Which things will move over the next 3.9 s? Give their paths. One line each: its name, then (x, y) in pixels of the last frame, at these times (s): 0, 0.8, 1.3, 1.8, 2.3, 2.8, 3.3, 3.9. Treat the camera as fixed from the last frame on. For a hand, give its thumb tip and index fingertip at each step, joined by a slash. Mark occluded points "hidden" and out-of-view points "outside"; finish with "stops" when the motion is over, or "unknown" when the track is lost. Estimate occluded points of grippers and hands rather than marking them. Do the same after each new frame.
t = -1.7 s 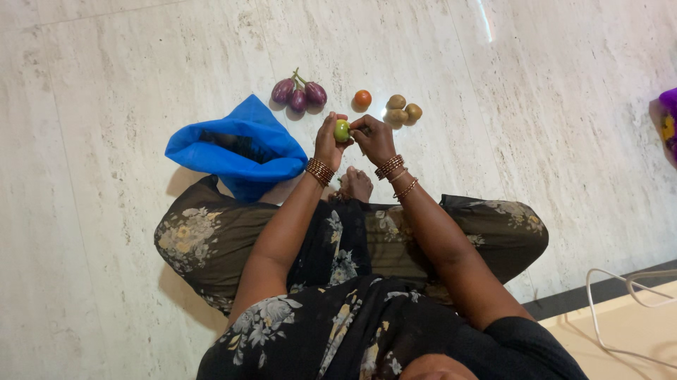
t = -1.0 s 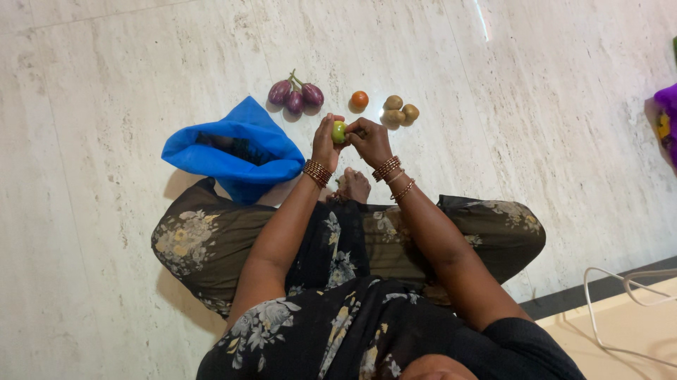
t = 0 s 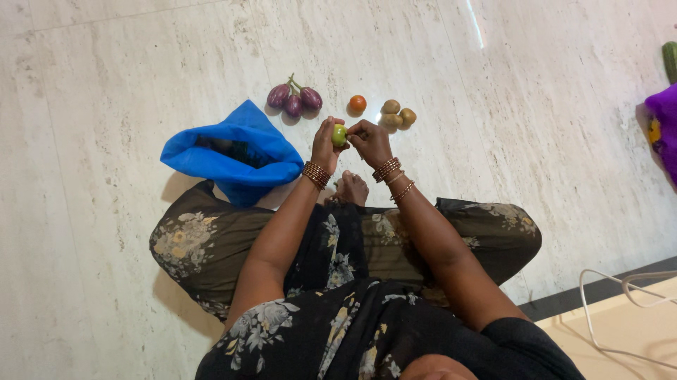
small green tomato: (338, 135) (340, 136) (342, 133) (347, 134) (352, 135) (348, 136) (351, 132) (348, 137)
left hand: (330, 115)/(342, 120) (333, 117)/(345, 121) (353, 134)/(348, 113) (355, 142)/(352, 123) (354, 147)/(357, 121) (359, 140)/(352, 119) (356, 143)/(351, 115) (349, 146)/(350, 121)
right hand: (349, 136)/(351, 133) (349, 134)/(351, 131) (364, 133)/(357, 113) (358, 131)/(351, 123) (365, 125)/(360, 119) (357, 130)/(355, 122) (363, 123)/(359, 122) (353, 130)/(354, 123)

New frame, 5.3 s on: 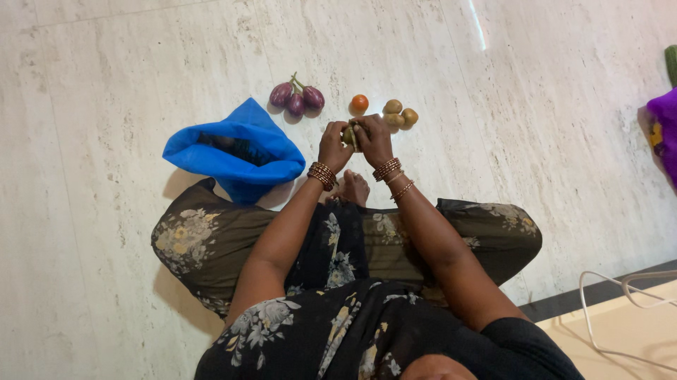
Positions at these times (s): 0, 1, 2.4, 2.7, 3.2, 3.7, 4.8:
small green tomato: (349, 135) (353, 138) (376, 140) (377, 133) (368, 123) (364, 110) (394, 109)
dark checked cloth: (355, 136) (357, 137) (384, 136) (384, 132) (377, 129) (376, 118) hidden
left hand: (351, 143)/(350, 124) (351, 146)/(353, 122) (360, 171)/(366, 150) (370, 214)/(377, 201) (363, 204)/(379, 191) (362, 212)/(379, 201) (348, 222)/(340, 191)
right hand: (356, 128)/(356, 122) (358, 129)/(359, 123) (369, 141)/(375, 138) (373, 139)/(382, 128) (371, 135)/(376, 121) (365, 124)/(376, 109) (384, 109)/(392, 105)

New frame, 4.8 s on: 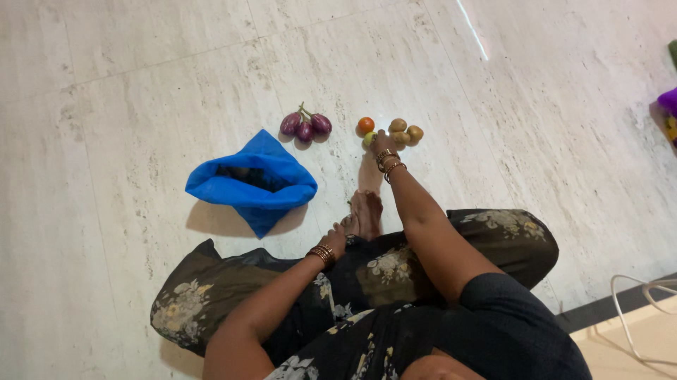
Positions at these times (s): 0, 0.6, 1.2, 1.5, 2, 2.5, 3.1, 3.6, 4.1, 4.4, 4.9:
small green tomato: (369, 139) (357, 156) stops
yellow-orange tomato: hidden hidden hidden hidden hidden hidden (336, 174) (343, 187) (325, 175) (332, 179) (344, 186)
dark checked cloth: hidden (361, 125) (357, 175) (350, 182) (340, 182) (344, 174) hidden hidden hidden hidden hidden
left hand: (346, 250)/(336, 220) (341, 263)/(345, 253) (279, 186)/(275, 185) (288, 194)/(279, 192) (298, 192)/(284, 187) (282, 188)/(261, 179) (329, 150)/(348, 151) (336, 162)/(351, 164) (306, 153)/(329, 151) (322, 153)/(339, 149) (334, 161)/(351, 161)
right hand: (370, 137)/(377, 133) (358, 127)/(358, 124) (355, 167)/(351, 163) (348, 176)/(344, 171) (337, 175)/(334, 170) (343, 168)/(341, 163) (339, 177)/(338, 161) (340, 166)/(335, 156) (326, 187)/(327, 163) (327, 181)/(325, 163) (338, 165)/(338, 146)

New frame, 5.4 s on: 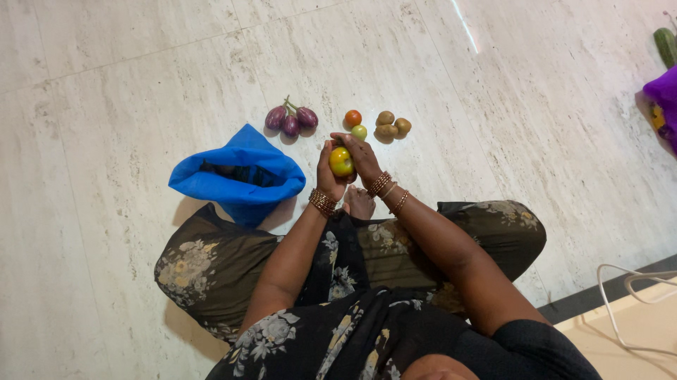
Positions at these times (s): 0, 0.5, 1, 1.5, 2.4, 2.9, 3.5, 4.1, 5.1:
yellow-orange tomato: (341, 161) (351, 164) (345, 164) (340, 161) (338, 158) (337, 156) (348, 146) (344, 148) (339, 149)
dark checked cloth: hidden (354, 139) (355, 143) (354, 144) (321, 155) (334, 143) hidden hidden (339, 136)
left hand: (325, 142)/(343, 144) (348, 143)/(358, 152) (342, 144)/(353, 150) (338, 144)/(346, 150) (326, 136)/(338, 122) (328, 136)/(337, 131) (357, 156)/(344, 128) (354, 158)/(341, 128) (344, 158)/(332, 135)
right hand: (347, 135)/(332, 136) (357, 126)/(350, 133) (357, 128)/(357, 125) (357, 135)/(354, 130) (324, 161)/(317, 140) (341, 143)/(333, 134) (360, 129)/(345, 132) (350, 134)/(345, 130) (349, 130)/(334, 134)

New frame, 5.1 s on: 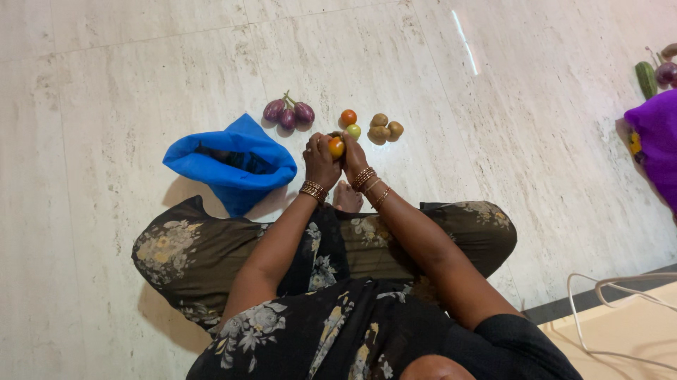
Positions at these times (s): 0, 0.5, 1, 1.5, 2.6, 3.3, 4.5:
yellow-orange tomato: (335, 148) (335, 148) (334, 148) hidden (342, 152) (359, 142) (359, 160)
dark checked cloth: (336, 136) (332, 135) (328, 134) (328, 144) (341, 139) (361, 128) (357, 148)
left hand: (339, 156)/(330, 133) (343, 151)/(333, 143) (338, 153)/(329, 129) (339, 156)/(330, 135) (348, 166)/(323, 128) (356, 226)/(344, 199) (370, 156)/(366, 166)
right hand: (346, 131)/(332, 134) (329, 141)/(330, 133) (345, 130)/(329, 131) (333, 138)/(330, 131) (350, 133)/(339, 136) (374, 123)/(359, 125) (360, 143)/(354, 145)

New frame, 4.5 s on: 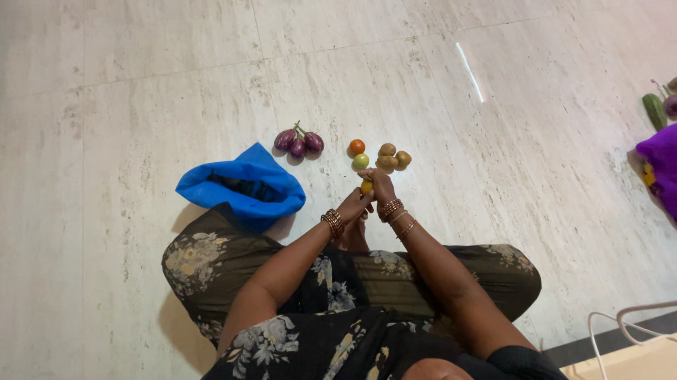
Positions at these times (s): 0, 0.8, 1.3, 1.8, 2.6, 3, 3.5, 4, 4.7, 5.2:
yellow-orange tomato: (367, 188) (360, 178) (349, 168) (358, 175) (353, 176) (359, 181) (359, 174) (352, 170) (355, 177) (355, 183)
dark checked cloth: (365, 176) (360, 164) (359, 176) (361, 163) (358, 169) (358, 165) (367, 171) (363, 184) (361, 171) (355, 169)
left hand: (379, 185)/(374, 195) (366, 180)/(363, 170) (356, 166)/(354, 163) (367, 187)/(357, 161) (362, 189)/(353, 157) (363, 195)/(359, 164) (367, 190)/(352, 160) (363, 173)/(347, 156) (351, 169)/(357, 177) (344, 163)/(362, 190)
right hand: (368, 171)/(361, 173) (372, 162)/(359, 157) (365, 168)/(357, 160) (371, 162)/(355, 161) (359, 170)/(357, 156) (366, 166)/(355, 164) (371, 164)/(358, 169) (367, 168)/(355, 172) (365, 166)/(353, 178) (361, 169)/(347, 166)

